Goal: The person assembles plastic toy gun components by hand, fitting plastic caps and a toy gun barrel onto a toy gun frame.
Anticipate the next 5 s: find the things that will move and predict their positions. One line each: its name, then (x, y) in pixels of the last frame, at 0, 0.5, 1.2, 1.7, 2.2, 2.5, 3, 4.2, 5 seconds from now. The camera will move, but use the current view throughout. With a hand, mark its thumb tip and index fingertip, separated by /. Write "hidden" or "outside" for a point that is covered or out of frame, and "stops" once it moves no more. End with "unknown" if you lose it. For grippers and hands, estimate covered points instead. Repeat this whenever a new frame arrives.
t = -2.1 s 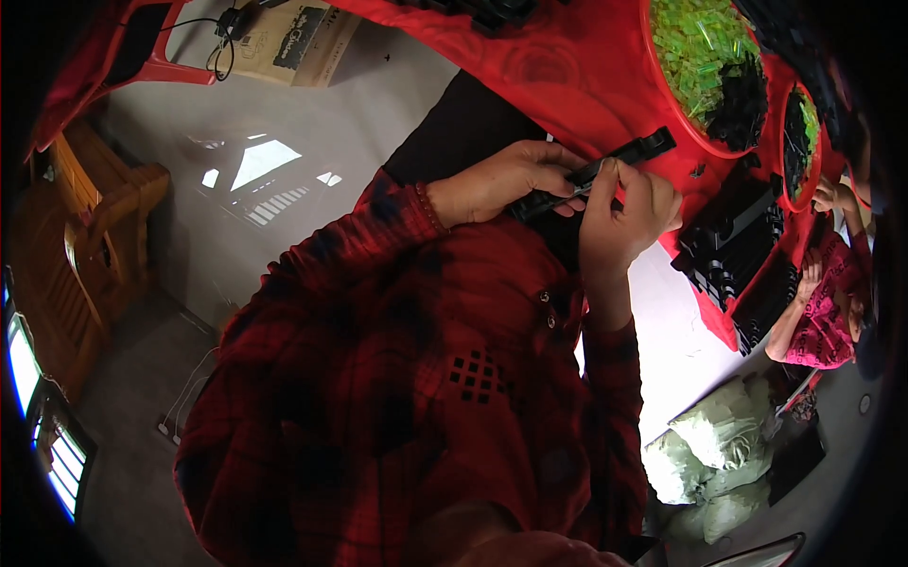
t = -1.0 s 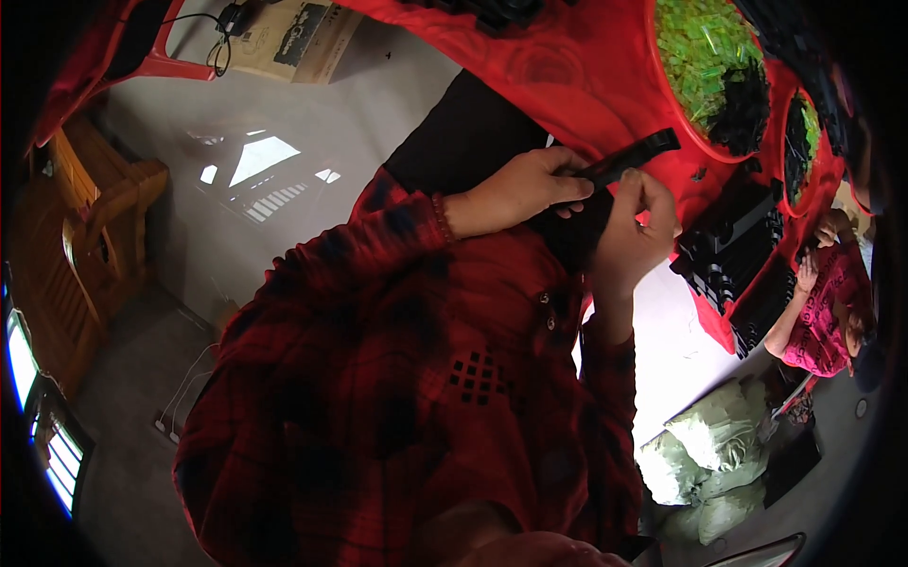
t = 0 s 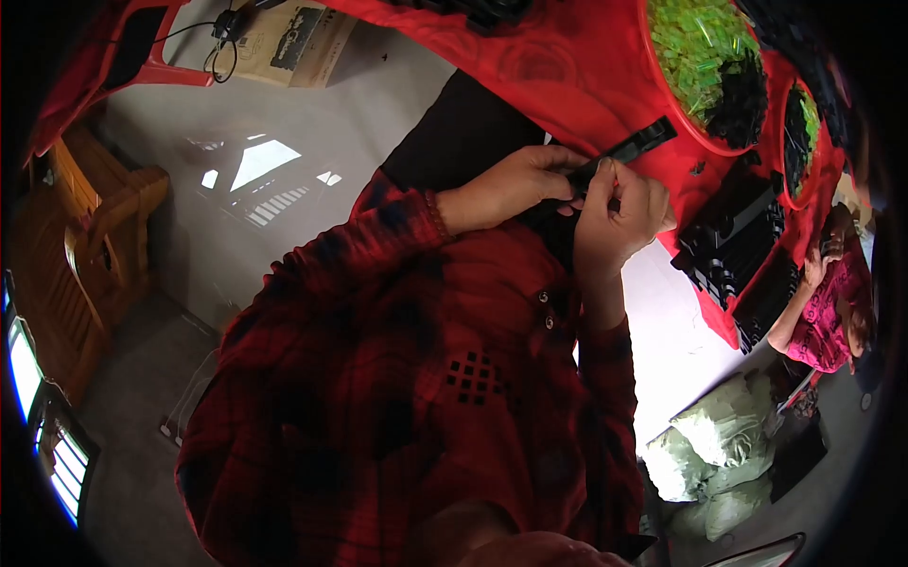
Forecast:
right hand: (601, 165)/(605, 167) (612, 171)/(620, 169) (619, 165)/(625, 170) (612, 167)/(617, 168) (620, 171)/(623, 174) (624, 168)/(630, 168) (639, 178)/(660, 163) (594, 182)/(629, 168) (606, 171)/(617, 152)

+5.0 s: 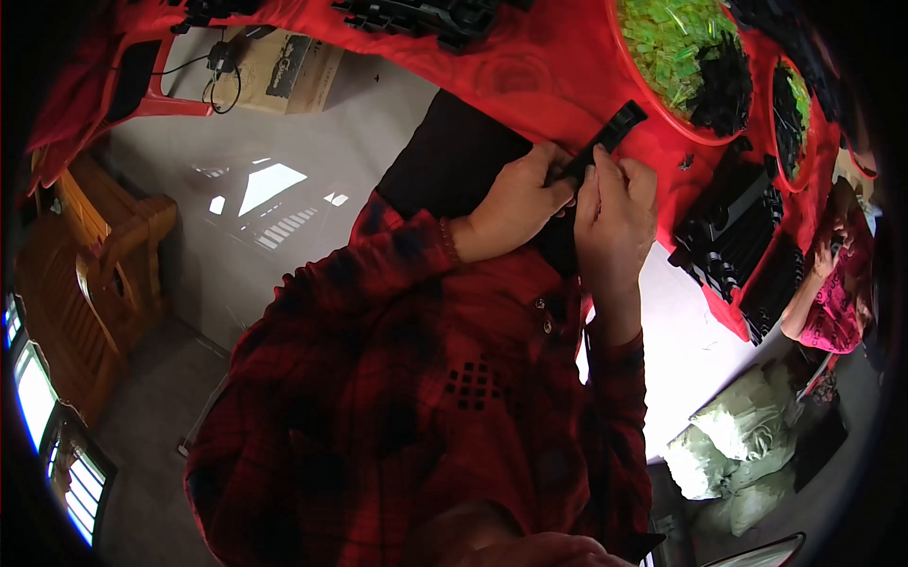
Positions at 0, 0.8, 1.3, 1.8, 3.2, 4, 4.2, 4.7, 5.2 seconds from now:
left hand: (570, 183)/(567, 170) (568, 171)/(561, 165) (570, 183)/(561, 168) (559, 189)/(568, 164) (554, 203)/(578, 178) (580, 183)/(573, 184) (582, 182)/(571, 181) (579, 185)/(573, 180) (577, 190)/(581, 178)
right hand: (591, 172)/(600, 152) (635, 173)/(642, 150) (597, 174)/(607, 164) (600, 170)/(606, 165) (605, 175)/(607, 168) (603, 171)/(610, 171) (602, 170)/(610, 168) (621, 175)/(629, 166) (610, 177)/(642, 160)

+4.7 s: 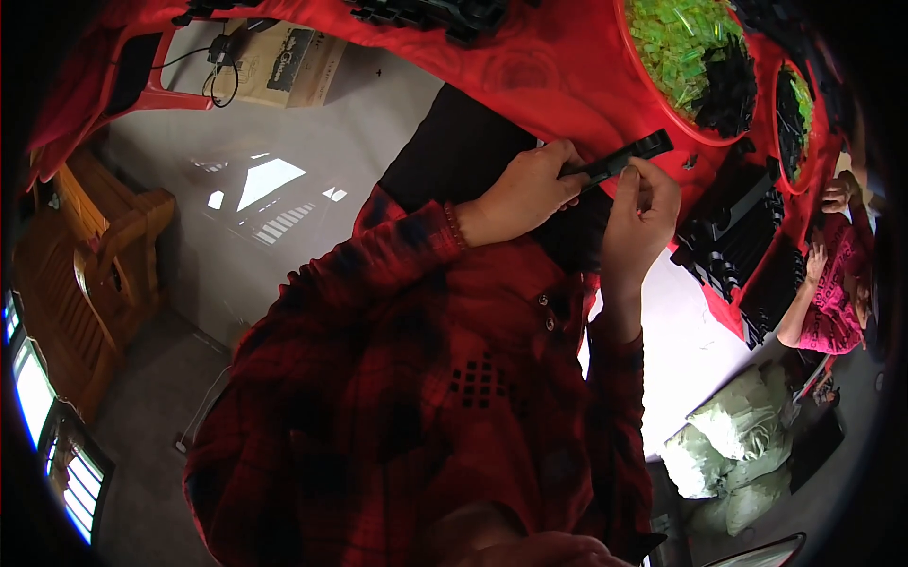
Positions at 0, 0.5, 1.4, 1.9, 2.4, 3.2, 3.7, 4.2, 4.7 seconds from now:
long black plastic toy gun frame: (594, 170) (598, 173) (599, 179) (606, 188) (602, 193) (606, 193) (604, 184) (596, 181) (626, 163)
left hand: (584, 182)/(578, 177) (582, 187)/(586, 175) (587, 188)/(579, 185) (590, 196)/(597, 189) (594, 203)/(588, 192) (589, 199)/(588, 187) (594, 190)/(594, 183) (586, 186)/(598, 181) (549, 75)/(598, 109)
right hand: (625, 172)/(634, 164) (615, 175)/(646, 158) (627, 168)/(645, 154) (643, 171)/(685, 149) (613, 194)/(688, 171) (643, 186)/(696, 161) (646, 179)/(689, 163) (659, 168)/(683, 151) (701, 179)/(713, 170)

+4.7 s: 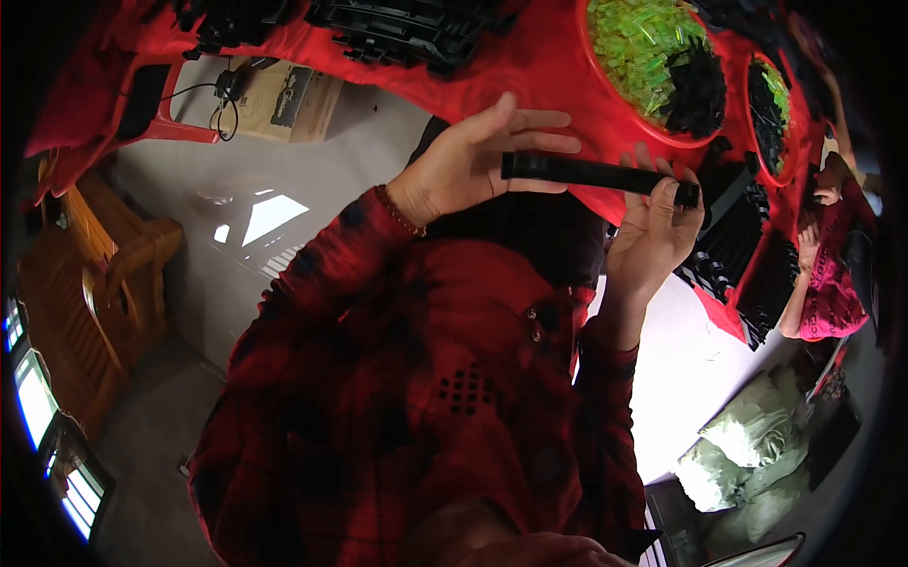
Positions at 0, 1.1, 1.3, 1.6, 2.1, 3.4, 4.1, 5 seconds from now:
long black plastic toy gun frame: (599, 174) (570, 123) (582, 132) (587, 139) (591, 167) (588, 179) (600, 175) (594, 165)
left hand: (518, 99)/(571, 127) (576, 139)/(573, 105) (589, 148)/(583, 100) (579, 153)/(586, 124) (590, 182)/(590, 153) (576, 195)/(578, 178) (590, 187)/(585, 174) (591, 179)/(578, 174)
right hand: (673, 180)/(687, 172) (569, 215)/(573, 196) (547, 219)/(561, 192) (532, 226)/(544, 196) (681, 157)/(670, 101) (669, 135)/(647, 117) (681, 142)/(662, 121) (657, 133)/(649, 124)

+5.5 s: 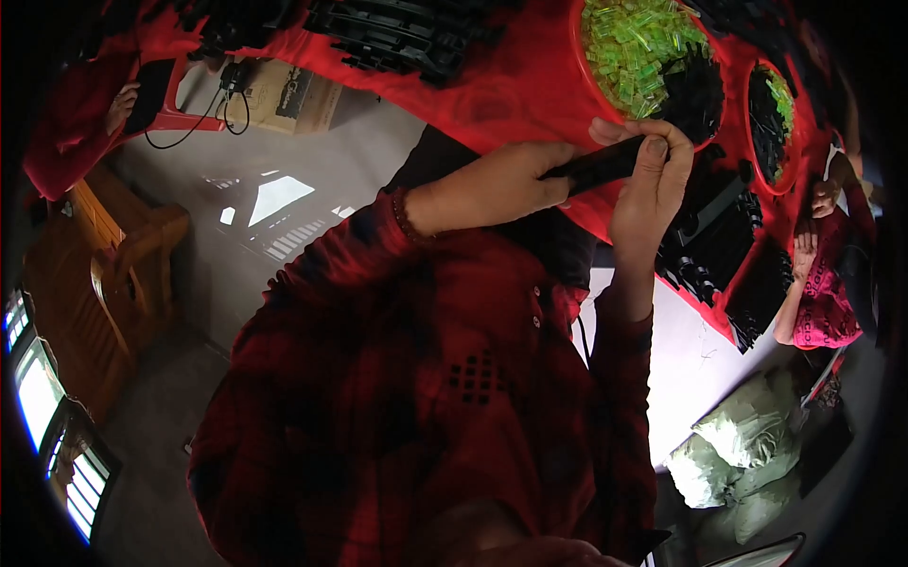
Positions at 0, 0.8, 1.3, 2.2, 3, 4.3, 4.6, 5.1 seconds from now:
long black plastic toy gun frame: (579, 174) (572, 182) (573, 165) (581, 141) (581, 144) (581, 147) (584, 147) (593, 154)
small translucent green plastic cap: hidden hidden hidden hidden (646, 136) (593, 156) (604, 146) hidden
left hand: (567, 189)/(580, 185) (580, 160)/(583, 181) (531, 185)/(543, 144) (535, 143)/(550, 115) (545, 149)/(553, 115) (565, 138)/(561, 120) (565, 137)/(560, 117) (567, 139)/(566, 126)
right hand: (657, 137)/(643, 123) (652, 132)/(641, 123) (648, 168)/(642, 159) (619, 81)/(603, 59) (651, 144)/(658, 129) (595, 163)/(600, 152) (614, 151)/(617, 141) (630, 128)/(646, 102)

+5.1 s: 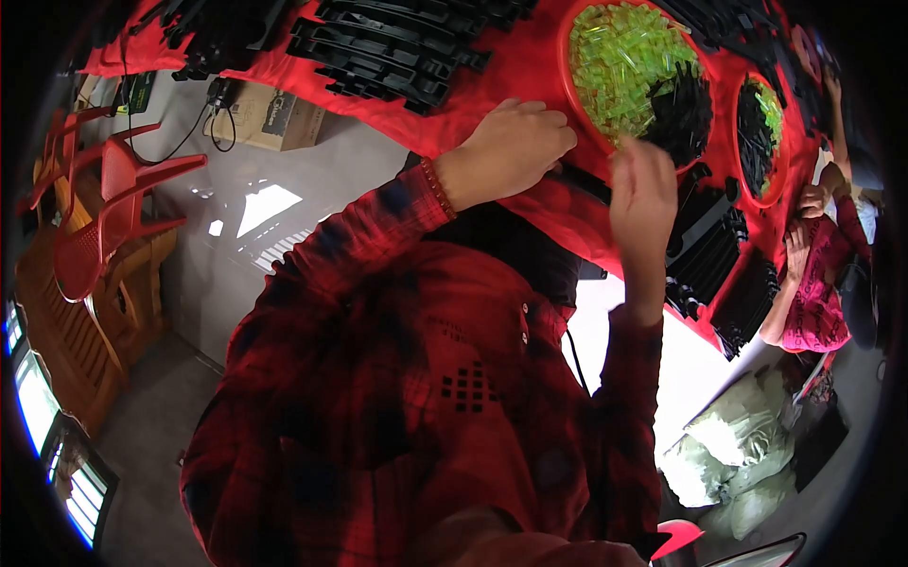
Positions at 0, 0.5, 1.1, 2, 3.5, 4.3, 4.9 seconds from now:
long black plastic toy gun frame: (579, 179) (587, 164) (550, 148) (559, 190) (559, 195) (554, 194) (533, 165)
left hand: (553, 164)/(553, 150) (565, 177)/(554, 111) (546, 153)/(547, 136) (543, 208)/(559, 202) (550, 201)/(552, 198) (539, 203)/(550, 197) (522, 176)/(540, 176)
right hand: (617, 154)/(634, 128) (584, 218)/(607, 194) (514, 235)/(550, 177) (602, 161)/(628, 135) (586, 199)/(630, 166) (593, 180)/(625, 154) (616, 112)/(625, 104)

